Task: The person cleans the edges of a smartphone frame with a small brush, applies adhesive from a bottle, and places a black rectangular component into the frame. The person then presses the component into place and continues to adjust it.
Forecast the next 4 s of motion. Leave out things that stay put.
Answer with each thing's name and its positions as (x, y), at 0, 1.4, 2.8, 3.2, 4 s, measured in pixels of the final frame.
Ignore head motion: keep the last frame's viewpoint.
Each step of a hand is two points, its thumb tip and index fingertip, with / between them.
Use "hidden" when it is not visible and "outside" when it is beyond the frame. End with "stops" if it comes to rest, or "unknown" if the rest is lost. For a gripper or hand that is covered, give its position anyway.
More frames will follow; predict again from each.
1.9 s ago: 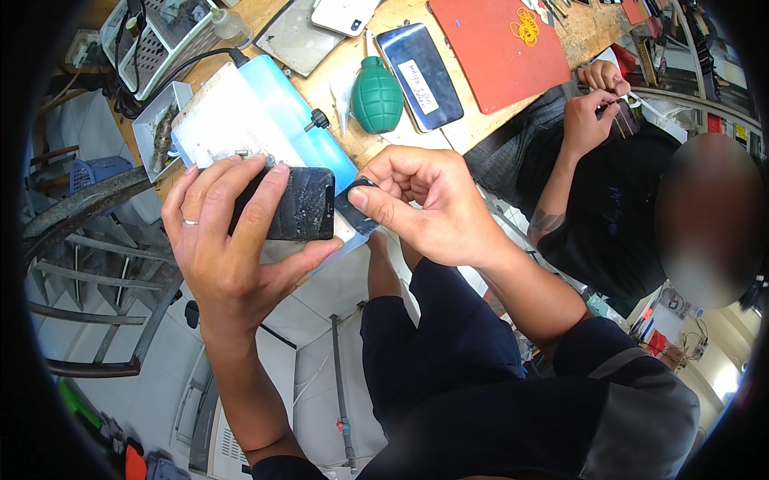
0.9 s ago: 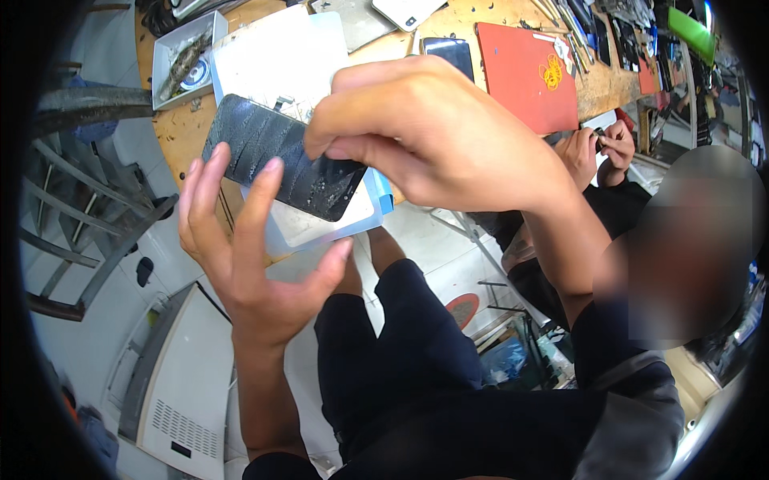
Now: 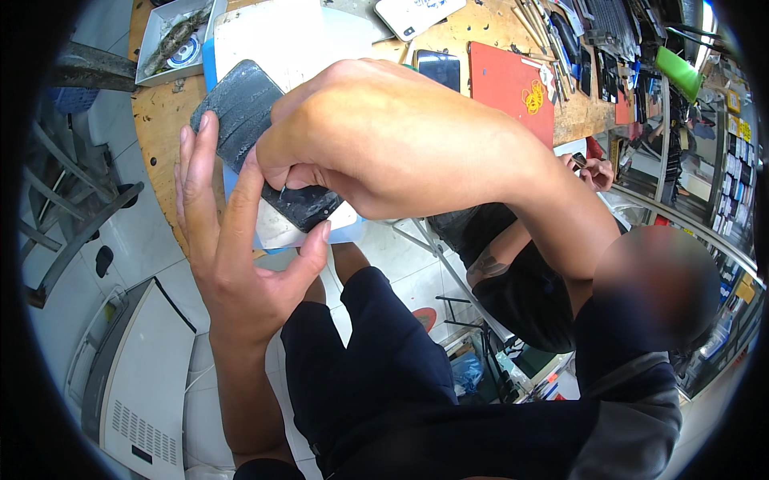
cracked black phone screen: (262, 142) (261, 135) (267, 157) (263, 178) (281, 187)
thin black pry card: hidden hidden (405, 191) (401, 184) (335, 179)
left hand: (301, 226)/(264, 149) (307, 223)/(231, 116) (196, 167)/(311, 124) (276, 226)/(243, 112) (309, 205)/(309, 166)
right hand: (323, 183)/(300, 174) (326, 166)/(301, 166) (414, 185)/(411, 176) (409, 179)/(406, 163) (330, 147)/(334, 153)

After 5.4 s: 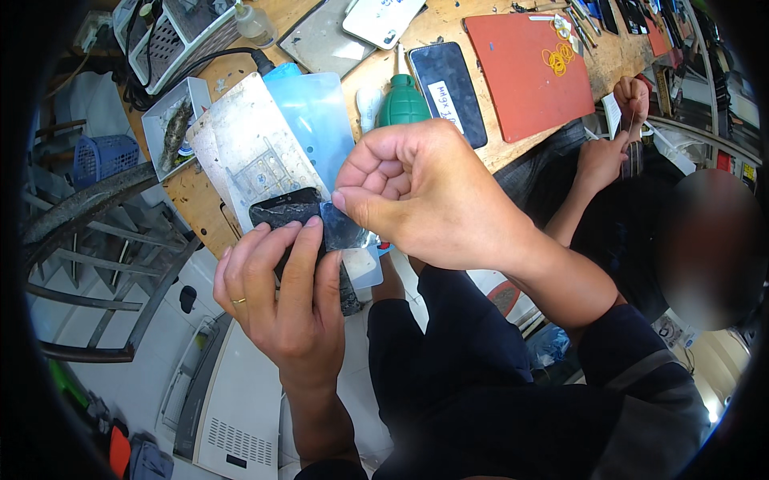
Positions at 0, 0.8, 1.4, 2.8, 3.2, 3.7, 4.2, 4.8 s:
thin black pry card: (346, 226) (352, 196) (340, 218) (337, 207) (334, 202) (339, 190) (348, 143) (244, 325)
left hand: (327, 256)/(311, 225) (326, 252)/(303, 228) (321, 252)/(309, 226) (322, 251)/(311, 224) (321, 250)/(312, 225) (317, 255)/(309, 226) (312, 259)/(296, 237) (221, 320)/(240, 313)
right hand: (339, 200)/(349, 202) (357, 195)/(353, 171) (368, 246)/(351, 225) (369, 232)/(352, 217) (373, 234)/(353, 215) (378, 220)/(358, 204) (380, 145)/(369, 114) (267, 35)/outside

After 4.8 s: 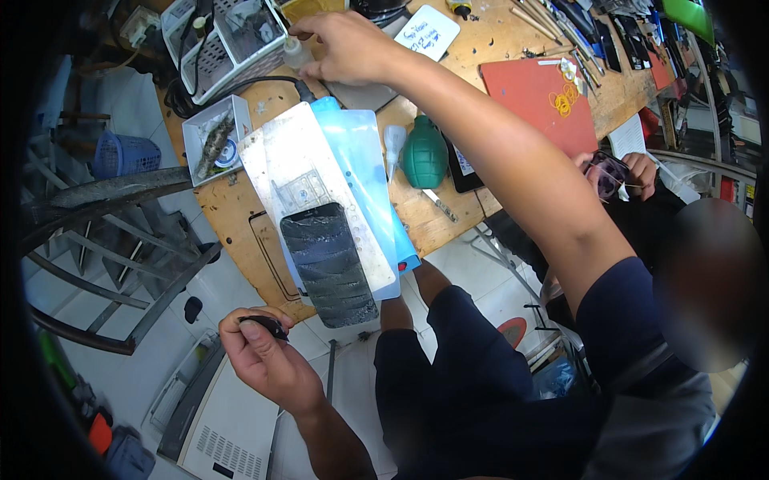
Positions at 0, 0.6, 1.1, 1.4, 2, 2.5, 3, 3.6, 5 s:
thin black pry card: (264, 326) (325, 317) hidden hidden hidden hidden hidden hidden (359, 237)
clear needle-tip bottle: (297, 55) (422, 321) (406, 313) (405, 311) (403, 311) (412, 312) (416, 312) (431, 81) (321, 30)
left hand: (243, 319)/(261, 315) (312, 317)/(322, 285) (324, 312)/(331, 267) (324, 312)/(332, 268) (323, 311)/(330, 269) (323, 311)/(329, 269) (319, 311)/(328, 269) (317, 304)/(325, 274) (341, 272)/(324, 238)
right hand: (305, 66)/(299, 31) (417, 332)/(390, 301) (400, 322)/(379, 291) (396, 320)/(377, 292) (393, 323)/(380, 299) (405, 326)/(383, 291) (405, 323)/(390, 294) (418, 127)/(424, 65) (369, 226)/(383, 262)

